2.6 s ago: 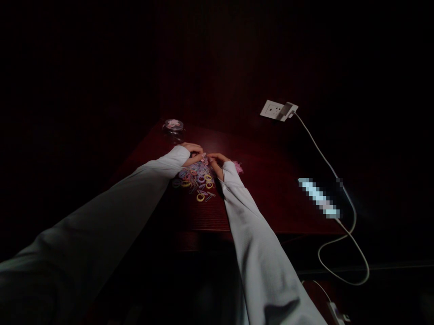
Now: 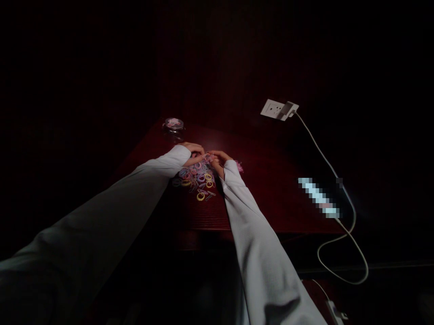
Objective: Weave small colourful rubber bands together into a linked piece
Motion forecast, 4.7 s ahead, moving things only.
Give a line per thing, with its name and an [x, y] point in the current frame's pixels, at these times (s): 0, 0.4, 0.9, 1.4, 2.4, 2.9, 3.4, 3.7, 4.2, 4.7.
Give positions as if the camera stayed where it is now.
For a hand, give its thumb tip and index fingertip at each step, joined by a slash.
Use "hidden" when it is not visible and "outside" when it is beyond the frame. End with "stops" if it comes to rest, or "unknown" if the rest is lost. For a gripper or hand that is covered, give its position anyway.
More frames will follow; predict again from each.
right hand: [205, 158]/[207, 154] [204, 157]/[206, 155] [206, 154]/[209, 157] [208, 151]/[209, 157] [205, 157]/[205, 160] [206, 154]/[205, 161] [203, 155]/[204, 162] [208, 152]/[207, 161] [206, 156]/[210, 160] [205, 157]/[205, 164]

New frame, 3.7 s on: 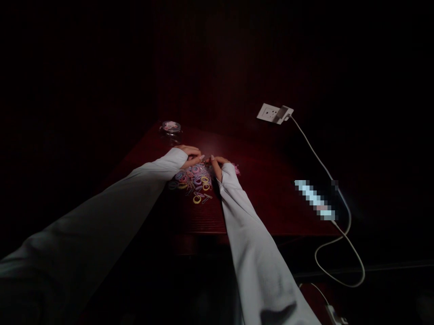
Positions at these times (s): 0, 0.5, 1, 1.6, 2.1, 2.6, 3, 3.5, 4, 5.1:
left hand: [201, 156]/[195, 162] [201, 156]/[196, 163] [202, 153]/[199, 162] [202, 158]/[196, 162] [201, 164]/[197, 163] [202, 162]/[197, 163] [201, 158]/[195, 162] [205, 167]/[200, 166] [206, 168]/[198, 168] [204, 159]/[204, 162]
right hand: [204, 154]/[203, 163] [203, 158]/[206, 162] [201, 159]/[202, 165] [202, 165]/[202, 164] [204, 160]/[203, 161] [207, 155]/[208, 155] [207, 156]/[209, 156] [206, 154]/[207, 156] [204, 155]/[206, 155] [204, 156]/[203, 157]

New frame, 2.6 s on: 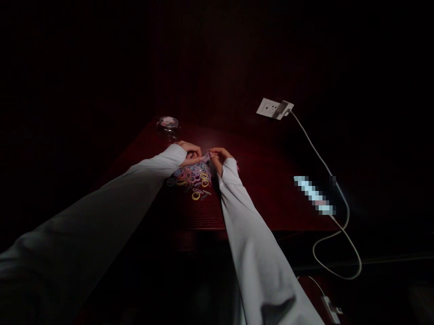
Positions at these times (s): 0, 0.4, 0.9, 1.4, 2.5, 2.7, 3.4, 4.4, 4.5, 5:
right hand: [207, 152]/[208, 152] [207, 153]/[208, 153] [206, 152]/[207, 153] [203, 153]/[205, 152] [203, 154]/[203, 154] [204, 151]/[202, 158] [230, 150]/[230, 157] [246, 150]/[239, 157] [232, 154]/[229, 160] [207, 175]/[205, 171]

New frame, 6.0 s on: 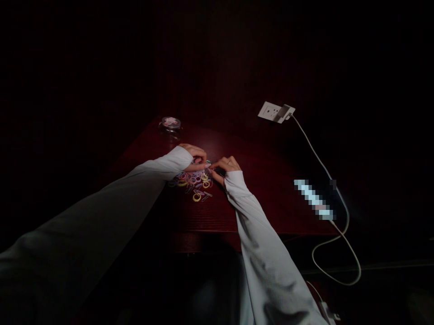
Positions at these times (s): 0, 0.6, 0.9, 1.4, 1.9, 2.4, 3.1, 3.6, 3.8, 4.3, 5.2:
small pink rubber band: [210, 169] [212, 168] [215, 164] [233, 166] hidden hidden hidden hidden hidden hidden hidden
left hand: [208, 164]/[200, 166] [209, 160]/[199, 166] [209, 162]/[201, 167] [208, 155]/[196, 163] [208, 158]/[197, 163] [207, 161]/[204, 163] [203, 170]/[205, 165] [203, 165]/[202, 163] [202, 164]/[202, 162] [204, 176]/[204, 166] [199, 166]/[202, 165]
right hand: [207, 169]/[207, 170] [207, 166]/[209, 170] [213, 162]/[215, 168] [234, 162]/[236, 170] [211, 171]/[216, 174] [207, 161]/[210, 170] [215, 153]/[218, 169] [213, 158]/[213, 170] [212, 159]/[211, 170] stops

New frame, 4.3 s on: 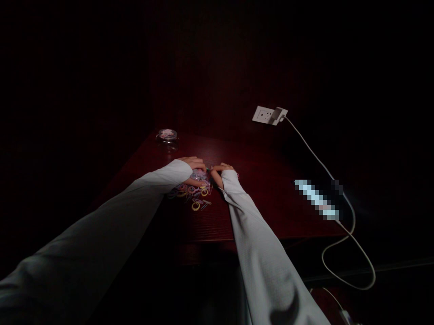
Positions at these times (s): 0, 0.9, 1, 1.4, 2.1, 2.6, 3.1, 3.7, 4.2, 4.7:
left hand: [203, 184]/[202, 174] [198, 174]/[201, 173] [198, 174]/[201, 174] [201, 170]/[202, 173] [198, 174]/[201, 174] [198, 173]/[202, 173] [199, 173]/[201, 173] [197, 173]/[201, 172] [201, 167]/[201, 170] [201, 169]/[199, 173]
right hand: [210, 167]/[211, 178] [210, 169]/[210, 179] [210, 169]/[210, 178] [208, 169]/[209, 179] [208, 170]/[211, 179] [206, 172]/[206, 176] [197, 175]/[203, 180] [199, 181]/[199, 179] [202, 171]/[201, 171] [202, 171]/[201, 172]

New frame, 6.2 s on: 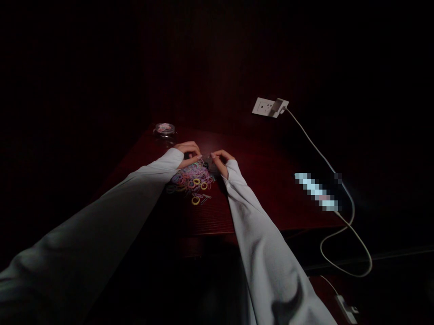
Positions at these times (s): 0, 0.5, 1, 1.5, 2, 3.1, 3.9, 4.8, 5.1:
right hand: [208, 153]/[208, 159] [213, 146]/[209, 148] [210, 144]/[201, 148] [200, 153]/[197, 163] [200, 155]/[198, 163] [198, 158]/[197, 162] [197, 159]/[198, 162] [197, 163]/[199, 167] [197, 165]/[199, 168]

